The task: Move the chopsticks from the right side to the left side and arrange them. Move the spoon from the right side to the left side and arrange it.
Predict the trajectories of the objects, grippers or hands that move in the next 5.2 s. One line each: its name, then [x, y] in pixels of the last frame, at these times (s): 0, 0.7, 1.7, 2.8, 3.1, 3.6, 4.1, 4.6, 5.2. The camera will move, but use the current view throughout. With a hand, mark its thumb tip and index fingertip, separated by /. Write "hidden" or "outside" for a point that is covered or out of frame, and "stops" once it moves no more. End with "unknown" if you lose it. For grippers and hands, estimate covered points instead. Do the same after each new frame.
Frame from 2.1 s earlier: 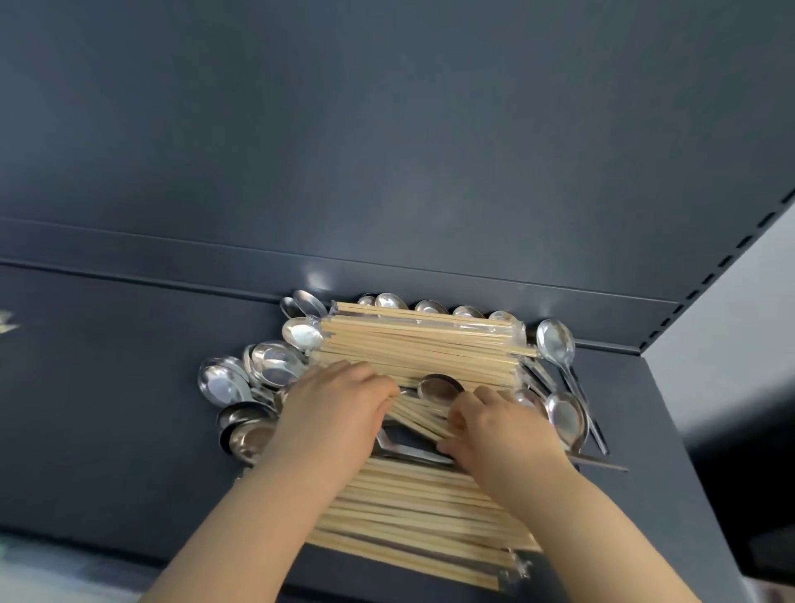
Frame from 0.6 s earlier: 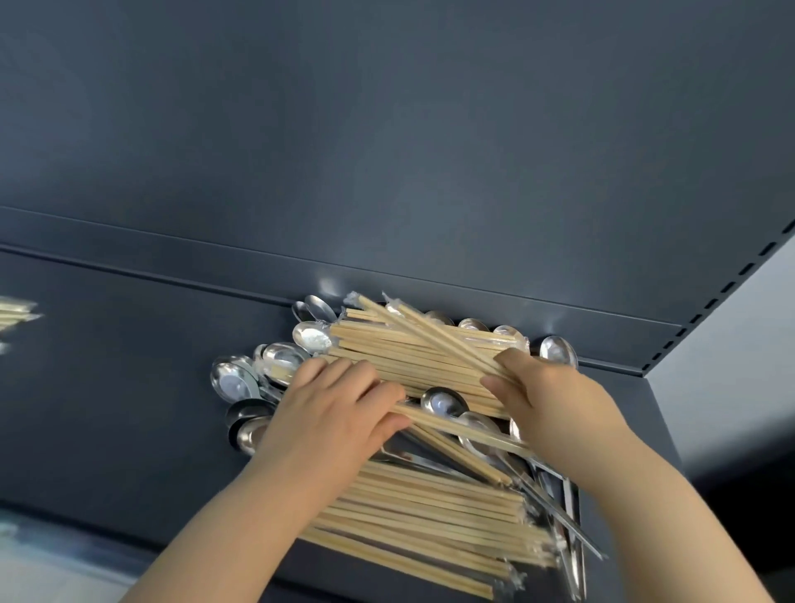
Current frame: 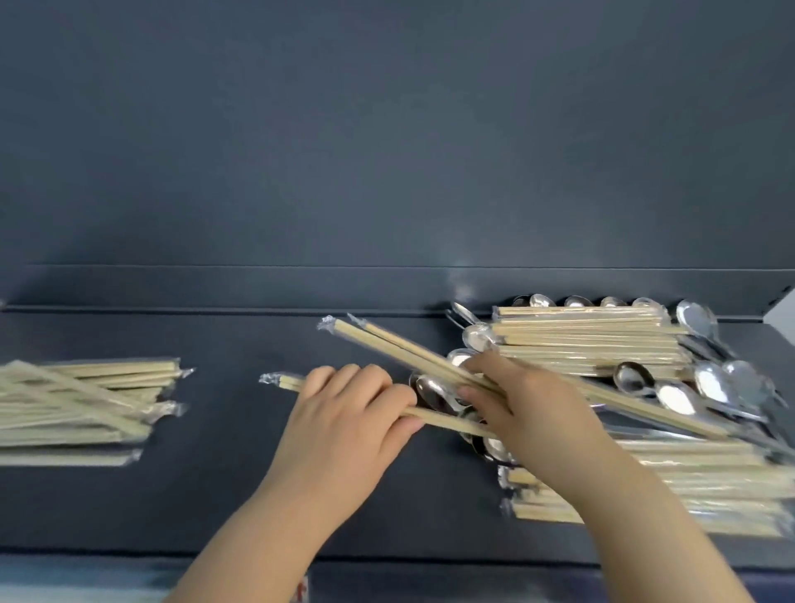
wrapped wooden chopsticks bunch: [422, 361] [271, 445] [59, 365] hidden hidden hidden hidden hidden hidden
wrapped wooden chopsticks: [391, 409] [225, 498] [48, 392] hidden hidden hidden hidden hidden hidden
steel spoon: hidden hidden hidden hidden hidden hidden [566, 396] [560, 383] [611, 383]
left hand: [414, 409]/[402, 408] [243, 496]/[242, 495] [32, 427]/[41, 395] [437, 595]/[434, 589] [470, 484]/[473, 484] [572, 385]/[554, 381] [515, 413]/[531, 390] [498, 419]/[513, 367] [572, 386]/[576, 368]
right hand: [458, 382]/[452, 364] [330, 472]/[300, 441] [56, 376]/[92, 368] outside/[550, 573] [592, 519]/[578, 486] [647, 434]/[633, 419] [613, 419]/[606, 416] [621, 403]/[608, 397] [713, 423]/[729, 419]

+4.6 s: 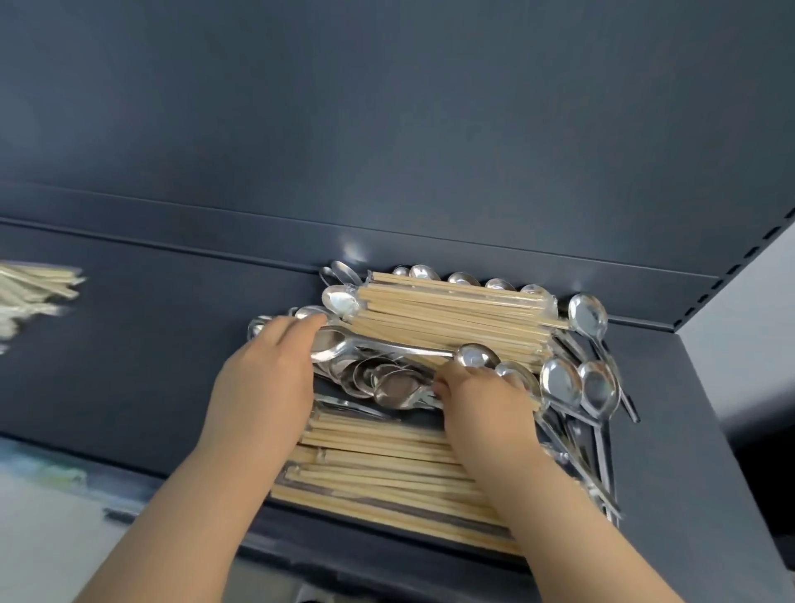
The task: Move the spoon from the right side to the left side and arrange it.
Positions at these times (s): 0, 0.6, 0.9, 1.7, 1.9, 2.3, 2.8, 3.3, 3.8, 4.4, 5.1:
steel spoon: [370, 347] [419, 355] [415, 361] [200, 353] [162, 357] [150, 350] [141, 350] stops
pair of steel spoons: hidden [534, 390] [537, 387] [288, 319] [205, 323] [172, 322] [176, 315] stops
steel spoon: [599, 392] hidden hidden hidden hidden hidden hidden hidden [597, 386] [650, 345] [565, 353]
left hand: [286, 369]/[315, 322] [362, 349]/[377, 332] [358, 357]/[373, 340] [126, 347]/[142, 333] [95, 341]/[112, 323] [98, 343]/[107, 328] [158, 331]/[169, 323] [336, 369]/[349, 349] [417, 393]/[425, 372] [453, 355]/[460, 345] [441, 357]/[430, 357]
right hand: [444, 381]/[436, 373] [537, 418]/[559, 418] [551, 403]/[575, 414] [292, 320]/[302, 333] [201, 310]/[230, 317] [169, 307]/[194, 313] [222, 342]/[233, 337] [431, 369]/[436, 349] [592, 403]/[609, 402] [666, 366]/[652, 361] [590, 355]/[583, 348]

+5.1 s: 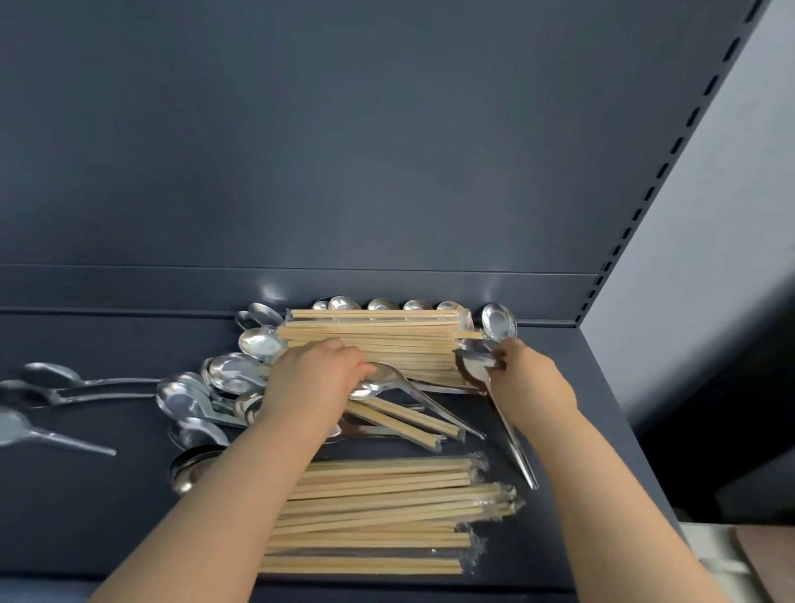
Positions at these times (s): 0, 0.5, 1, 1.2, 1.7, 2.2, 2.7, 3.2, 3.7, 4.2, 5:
steel spoon: [407, 387] [273, 364] [38, 450] [24, 460] [8, 464] stops
steel spoon: [482, 362] [387, 296] [90, 388] [73, 414] [48, 430] [28, 433] stops
steel spoon: hidden [382, 388] [382, 388] [382, 388] [382, 388] [382, 388] [382, 388] [381, 389] [398, 333] [320, 368] [365, 342]
steel spoon: hidden hidden hidden hidden hidden hidden hidden hidden [355, 404] [313, 393] [315, 409]
left hand: [363, 386]/[350, 388] [216, 350]/[222, 341] outside outside outside [70, 404]/[84, 397] [286, 412]/[291, 400] [315, 398]/[320, 368] [305, 398]/[292, 401] [280, 388]/[274, 385] [264, 391]/[275, 385]
right hand: [500, 362]/[495, 355] [393, 310]/[394, 319] [70, 390]/[46, 400] [40, 412]/[44, 405] outside/[31, 394] [151, 389]/[171, 373] [408, 384]/[409, 370] [416, 394]/[419, 385] [431, 353]/[428, 367] [334, 413]/[350, 412] [398, 364]/[395, 389]

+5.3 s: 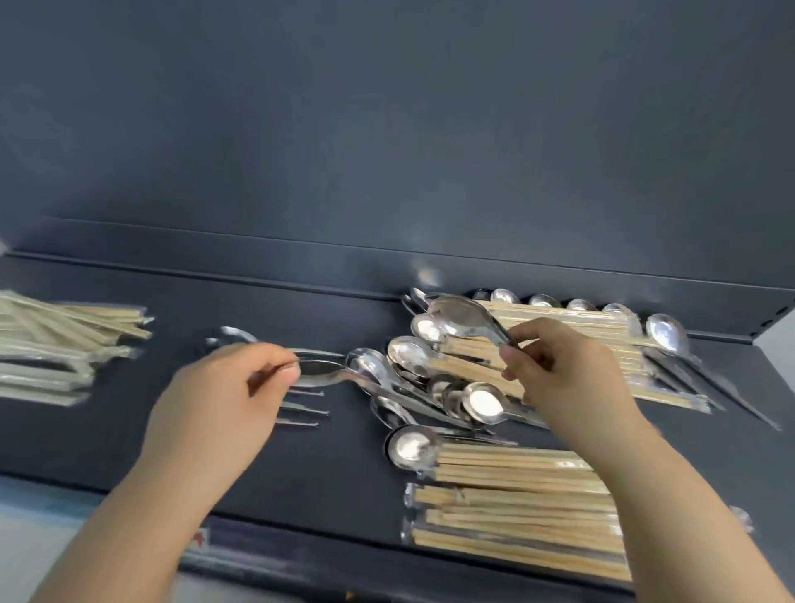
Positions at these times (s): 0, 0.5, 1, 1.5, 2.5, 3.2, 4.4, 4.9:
steel spoon: [473, 320] [254, 366] [227, 381] hidden hidden hidden hidden hidden
steel spoon: [354, 379] [198, 413] [170, 392] hidden hidden hidden hidden hidden
wrapped wooden chopsticks: hidden hidden hidden hidden [546, 437] [543, 431] [16, 386] outside
wrapped wooden chopsticks: hidden hidden hidden hidden [556, 435] [558, 365] [117, 342] [64, 297]
left hand: [294, 370]/[306, 373] [159, 400]/[154, 395] [145, 400]/[143, 386] [273, 420]/[277, 404] [572, 480]/[560, 472] [488, 474]/[535, 434] outside/[30, 387] outside/[7, 335]
right hand: [502, 346]/[501, 347] [263, 384]/[273, 391] [233, 400]/[242, 385] [378, 411]/[381, 389] [593, 429]/[589, 430] [612, 387]/[604, 380] [106, 345]/[102, 328] [34, 301]/[33, 284]

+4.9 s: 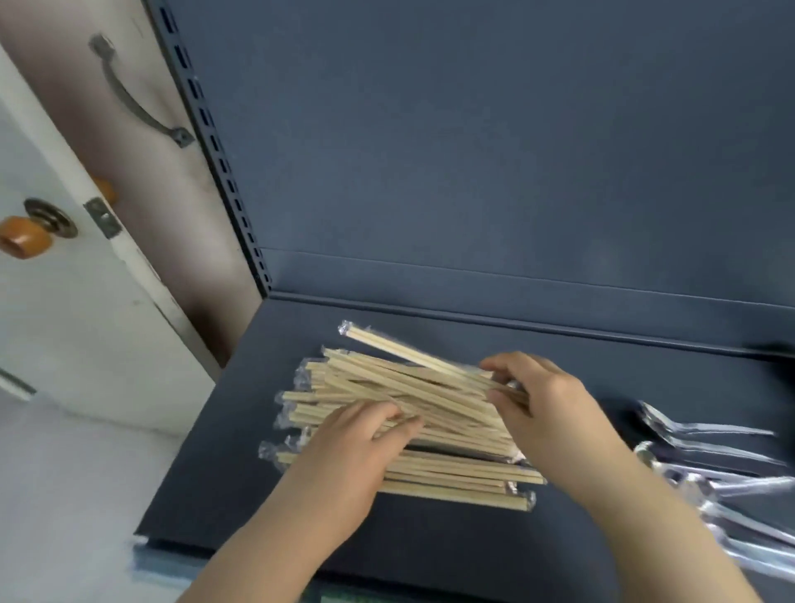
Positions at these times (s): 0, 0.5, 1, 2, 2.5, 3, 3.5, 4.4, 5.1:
wrapped wooden chopsticks: [410, 465] [388, 469] hidden hidden hidden hidden hidden hidden hidden
steel spoon: hidden hidden hidden hidden hidden hidden outside outside [693, 478]
pair of steel spoons: hidden hidden hidden hidden outside outside outside outside [703, 440]
left hand: [356, 491]/[415, 418] [359, 460]/[384, 427] outside outside outside outside outside outside [692, 465]/[672, 449]
right hand: [491, 386]/[476, 363] [457, 432]/[466, 409] outside outside outside outside outside outside [770, 454]/[753, 451]

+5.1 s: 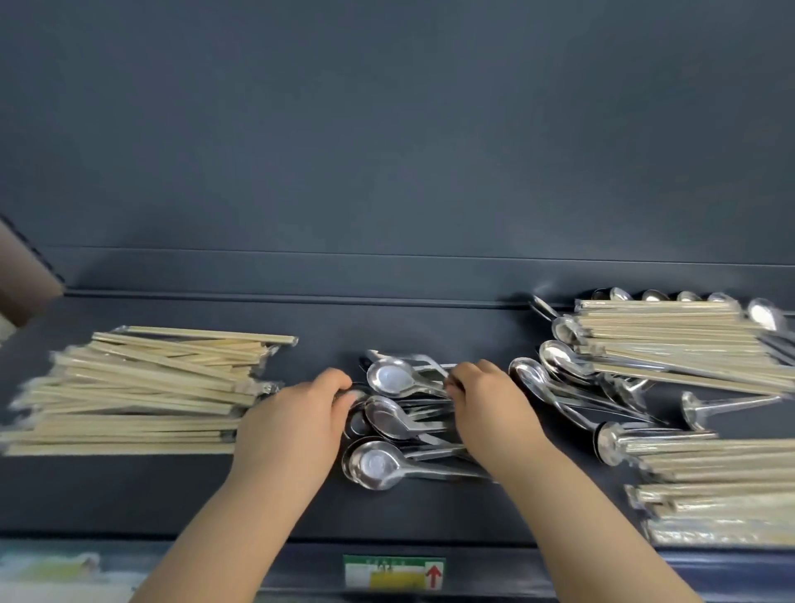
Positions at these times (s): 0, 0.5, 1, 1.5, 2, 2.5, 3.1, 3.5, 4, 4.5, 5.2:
steel spoon: [360, 400] [405, 385] hidden hidden hidden hidden hidden hidden hidden hidden hidden
pair of steel spoons: [410, 374] [416, 356] hidden hidden hidden hidden hidden hidden hidden hidden hidden
wrapped wooden chopsticks: hidden hidden hidden [694, 364] [705, 335] [788, 318] [762, 326] [708, 319] [584, 305] [222, 337] [168, 325]
wrapped wooden chopsticks bunch: hidden hidden hidden [712, 376] [743, 369] [773, 367] [737, 374] [721, 370] [566, 385] [172, 404] [124, 384]
left hand: [355, 388]/[349, 378] [361, 410]/[362, 404] [552, 385]/[540, 392] [667, 409]/[672, 405] [680, 396]/[695, 390] [741, 377]/[739, 375] [709, 371]/[724, 353] [661, 408]/[696, 370] [577, 386]/[531, 382] [181, 413]/[180, 400] [166, 386]/[176, 369]
right hand: [454, 377]/[453, 379] [451, 385]/[442, 374] [654, 380]/[639, 361] [737, 374]/[714, 353] [762, 348]/[747, 346] outside outside [748, 336]/[739, 339] [646, 315]/[665, 349] [289, 356]/[273, 344] [266, 341]/[250, 334]

